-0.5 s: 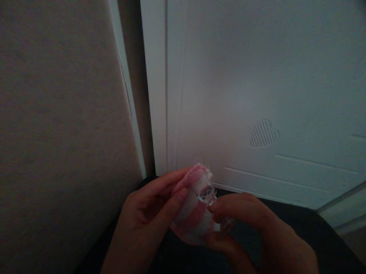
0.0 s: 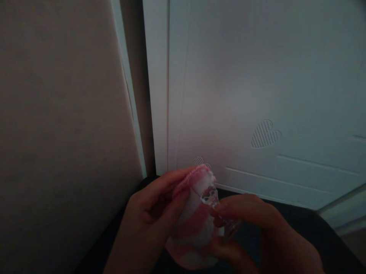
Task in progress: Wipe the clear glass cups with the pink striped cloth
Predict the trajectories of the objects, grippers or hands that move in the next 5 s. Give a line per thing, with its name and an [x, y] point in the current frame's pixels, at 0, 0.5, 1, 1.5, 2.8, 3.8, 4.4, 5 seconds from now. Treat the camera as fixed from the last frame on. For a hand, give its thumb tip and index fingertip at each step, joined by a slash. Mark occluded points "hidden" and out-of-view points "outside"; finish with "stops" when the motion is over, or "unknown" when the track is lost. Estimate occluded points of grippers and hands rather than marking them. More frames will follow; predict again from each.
small clear stemmed glass: [212, 199] [211, 197] [211, 199] [209, 198] [205, 199] [209, 202] [209, 201] [220, 204]
pink and white striped cloth: [192, 218] [193, 206] [193, 207] [191, 208] [185, 210] [193, 223] [191, 218] [203, 222]
left hand: [193, 189]/[199, 171] [195, 190]/[198, 168] [194, 193]/[198, 170] [187, 189]/[191, 171] [181, 186]/[189, 172] [189, 184]/[194, 174] [191, 185]/[196, 174] [203, 192]/[210, 176]

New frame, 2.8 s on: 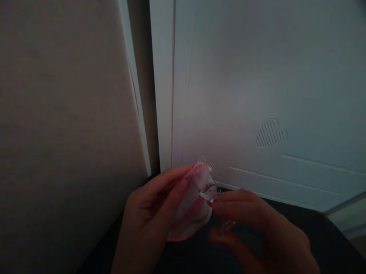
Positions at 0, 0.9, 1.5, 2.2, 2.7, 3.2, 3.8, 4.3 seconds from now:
small clear stemmed glass: [212, 195] [215, 198] [215, 197] [226, 200] [218, 199] [216, 195] [217, 185] [212, 180]
pink and white striped cloth: [192, 205] [200, 217] [199, 213] [210, 217] [202, 215] [197, 210] [194, 208] [197, 214]
left hand: [188, 183]/[195, 169] [196, 181]/[200, 171] [198, 182]/[202, 171] [210, 188]/[216, 174] [204, 186]/[207, 174] [196, 181]/[199, 170] [185, 175]/[186, 157] [201, 181]/[195, 154]
right hand: [206, 230]/[210, 216] [213, 239]/[228, 222] [212, 241]/[227, 221] [222, 244]/[233, 221] [212, 246]/[225, 225] [218, 226]/[222, 214] [222, 205]/[221, 186] [216, 201]/[214, 187]

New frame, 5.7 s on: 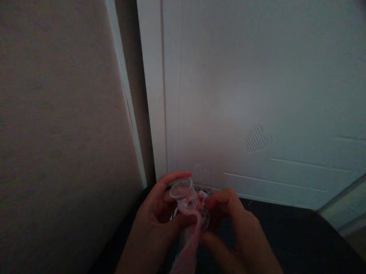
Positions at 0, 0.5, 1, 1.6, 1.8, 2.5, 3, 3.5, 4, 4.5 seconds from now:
small clear stemmed glass: [190, 202] [210, 206] [214, 206] [213, 213] [214, 211] [206, 212] [206, 208] [223, 217] [216, 218] [227, 248]
pink and white striped cloth: [190, 234] [210, 239] [201, 238] [200, 238] [197, 242] [191, 237] [193, 247] [209, 246] [198, 238] outside
left hand: [201, 210]/[187, 177] [204, 207]/[210, 187] [197, 201]/[207, 177] [194, 206]/[204, 202] [196, 209]/[207, 203] [194, 203]/[201, 208] [196, 206]/[206, 208] [204, 215]/[215, 214] [204, 221]/[213, 223] [228, 259]/[245, 250]
right hand: [203, 230]/[202, 216] [214, 221]/[213, 207] [214, 215]/[214, 203] [217, 220]/[219, 212] [218, 219]/[220, 213] [204, 222]/[206, 216] [202, 222]/[207, 207] [210, 212]/[223, 222] [207, 221]/[212, 220] unknown

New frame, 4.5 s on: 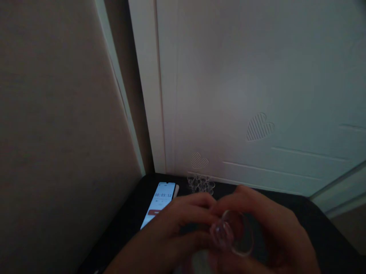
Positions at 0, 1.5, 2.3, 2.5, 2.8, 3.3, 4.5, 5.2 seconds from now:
small clear stemmed glass: [228, 234] [233, 205] [213, 205] [209, 204] [203, 203] [205, 204] [210, 208] [214, 201]
pink and white striped cloth: [199, 260] [180, 239] [182, 226] [176, 208] [175, 226] [178, 217] [191, 214] [192, 213]
left hand: [228, 244]/[247, 236] [191, 190]/[201, 184] [186, 180]/[192, 175] [185, 180]/[189, 174] [190, 183]/[192, 181] [185, 182]/[186, 189] [202, 206]/[199, 182] [198, 197]/[191, 176]

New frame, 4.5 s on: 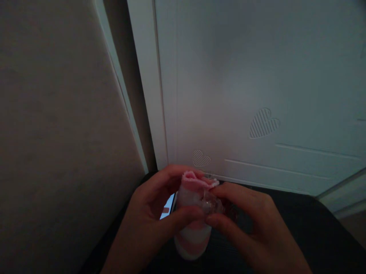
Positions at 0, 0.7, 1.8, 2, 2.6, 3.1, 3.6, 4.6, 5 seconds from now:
small clear stemmed glass: [214, 205] [218, 198] [215, 194] [215, 193] [213, 188] [212, 183] [213, 183] [206, 172] [201, 175]
pink and white striped cloth: [193, 212] [195, 211] [193, 202] [193, 202] [194, 206] [194, 200] [196, 196] [194, 188] [179, 189]
left hand: [205, 204]/[201, 178] [201, 194]/[193, 172] [197, 195]/[193, 175] [199, 194]/[192, 175] [196, 194]/[192, 176] [195, 173]/[188, 155] [204, 195]/[191, 174] [192, 181]/[183, 166] [187, 178]/[181, 166]
right hand: [202, 219]/[201, 205] [218, 204]/[216, 188] [228, 204]/[225, 200] [230, 205]/[225, 199] [225, 192]/[224, 180] [226, 190]/[222, 173] [226, 185]/[221, 166] [215, 175]/[213, 162] [209, 184]/[208, 183]

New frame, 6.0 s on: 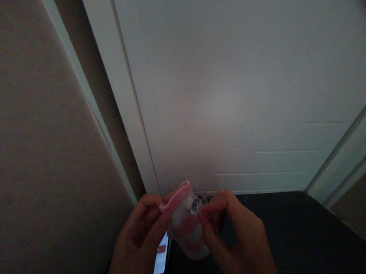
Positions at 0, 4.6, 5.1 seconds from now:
small clear stemmed glass: [197, 208] [199, 215] [202, 221]
right hand: [206, 218]/[204, 223] [212, 228]/[215, 214] [208, 244]/[220, 234]

